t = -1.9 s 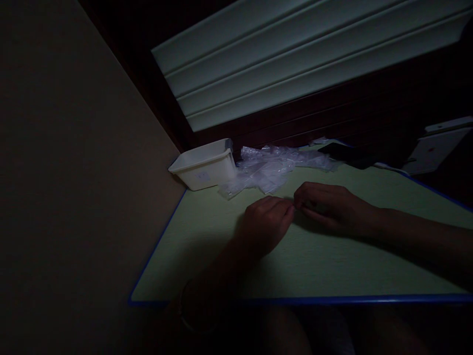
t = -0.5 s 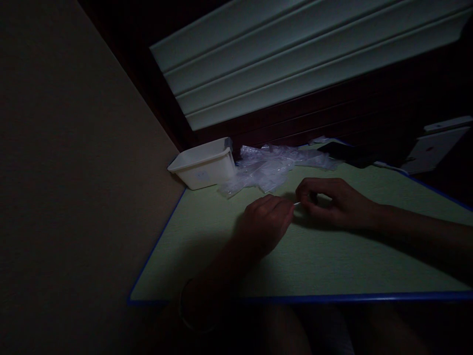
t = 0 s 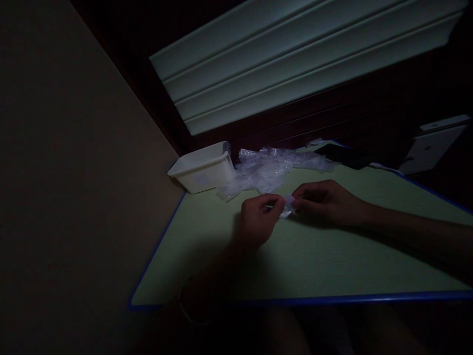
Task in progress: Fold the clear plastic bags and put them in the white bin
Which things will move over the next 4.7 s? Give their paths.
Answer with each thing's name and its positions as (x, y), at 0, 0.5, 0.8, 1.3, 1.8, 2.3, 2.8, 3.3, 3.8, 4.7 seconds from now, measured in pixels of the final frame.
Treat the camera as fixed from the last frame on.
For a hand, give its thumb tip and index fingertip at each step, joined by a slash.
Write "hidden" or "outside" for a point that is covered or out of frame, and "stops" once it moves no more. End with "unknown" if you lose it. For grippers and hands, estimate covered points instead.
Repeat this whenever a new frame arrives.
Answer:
left hand: (285, 200)/(286, 202) (286, 200)/(284, 200) (289, 201)/(287, 202) (286, 197)/(286, 199) (290, 200)/(288, 204) (294, 201)/(292, 201) (300, 210)/(301, 207) (297, 212)/(298, 205) (292, 204)/(292, 199) (296, 206)/(293, 195)

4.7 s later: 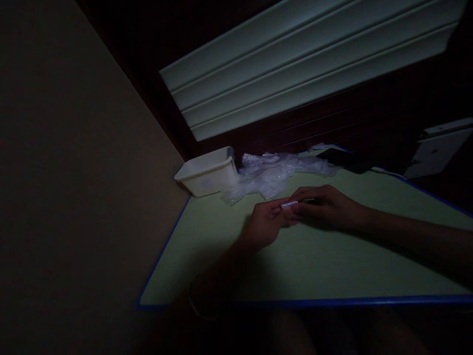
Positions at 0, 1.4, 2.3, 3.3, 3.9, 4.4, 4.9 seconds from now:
small folded clear plastic bag: (289, 207) (289, 209) (289, 206) (215, 161) hidden hidden hidden
left hand: (298, 209)/(295, 199) (298, 207)/(296, 198) (293, 204)/(292, 204) (219, 156)/(217, 160) (222, 175)/(224, 174) (230, 177)/(226, 177) (231, 175)/(228, 175)
right hand: (295, 210)/(290, 211) (294, 208)/(290, 212) (293, 202)/(291, 205) (295, 196)/(295, 208) stops

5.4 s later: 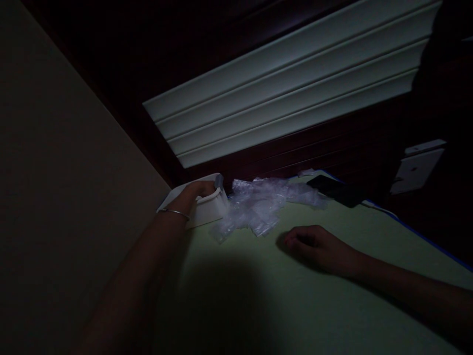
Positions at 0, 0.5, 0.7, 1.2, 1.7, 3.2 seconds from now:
clear plastic bag: hidden hidden hidden (246, 209) (268, 217) (275, 251)
left hand: (218, 198)/(217, 197) (226, 202)/(225, 204) (215, 229)/(226, 222) (235, 187)/(235, 191) (267, 161)/(262, 174) (244, 242)/(237, 244)
right hand: (286, 242)/(290, 252) (286, 240)/(287, 249) (285, 239)/(287, 249) (284, 238)/(285, 247) (292, 214)/(287, 221) (299, 199)/(295, 201)

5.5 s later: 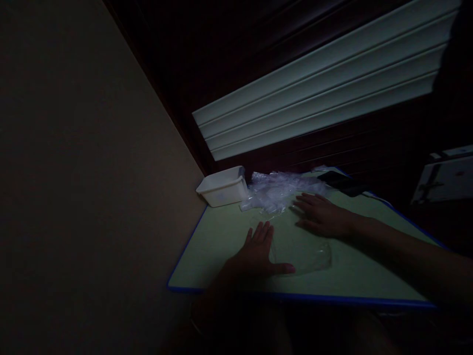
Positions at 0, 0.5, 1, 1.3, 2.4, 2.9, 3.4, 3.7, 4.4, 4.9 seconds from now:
clear plastic bag: (297, 242) (298, 243) (291, 242) (296, 248) (296, 254) (300, 257) (301, 255) (302, 248) stops
left hand: (292, 273)/(273, 226) (298, 259)/(280, 222) (320, 261)/(300, 228) (308, 240)/(296, 225) (316, 249)/(306, 213) (320, 256)/(307, 210) (312, 249)/(295, 209) (282, 218)/(272, 201) (255, 222)/(254, 223) (257, 211)/(258, 214)
right hand: (301, 220)/(294, 203) (307, 202)/(301, 190) (304, 219)/(295, 208) (306, 217)/(300, 213) (294, 223)/(287, 210) (298, 228)/(291, 209) (298, 232)/(291, 208) (298, 233)/(290, 210) (296, 239)/(288, 219) (296, 235)/(286, 218)

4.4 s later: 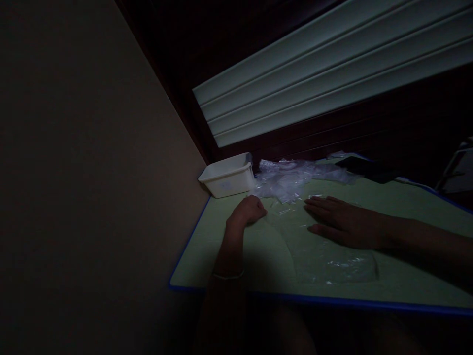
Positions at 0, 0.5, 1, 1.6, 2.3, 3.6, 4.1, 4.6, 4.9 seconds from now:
left hand: (265, 213)/(263, 214) (267, 201)/(268, 204) (282, 190)/(281, 204) (283, 190)/(284, 206) (267, 199)/(267, 204) (286, 189)/(287, 203) (288, 190)/(289, 214) (288, 193)/(290, 205) (285, 200)/(291, 201)
right hand: (316, 231)/(303, 209) (316, 226)/(301, 208) (316, 227)/(301, 209) (313, 232)/(294, 214) (311, 222)/(298, 206) (310, 222)/(297, 209) (309, 221)/(298, 207) (312, 214)/(302, 205) (312, 221)/(301, 215)

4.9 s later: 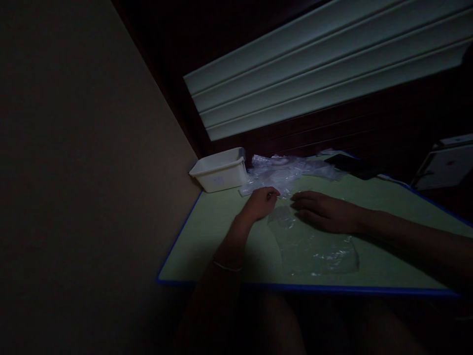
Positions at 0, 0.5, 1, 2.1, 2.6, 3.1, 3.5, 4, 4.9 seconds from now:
left hand: (276, 195)/(281, 196) (274, 198)/(284, 194) (281, 198)/(288, 188) (283, 193)/(282, 173) (287, 194)/(292, 186) (289, 195)/(292, 187) (289, 194)/(291, 184) (290, 193)/(292, 183) (285, 193)/(289, 188)
right hand: (300, 215)/(290, 210) (301, 212)/(292, 210) (300, 212)/(294, 211) (300, 212)/(295, 211) (300, 212)/(295, 211) (303, 210)/(299, 210) (301, 216)/(288, 207) (301, 216)/(288, 207) (311, 204)/(303, 210)

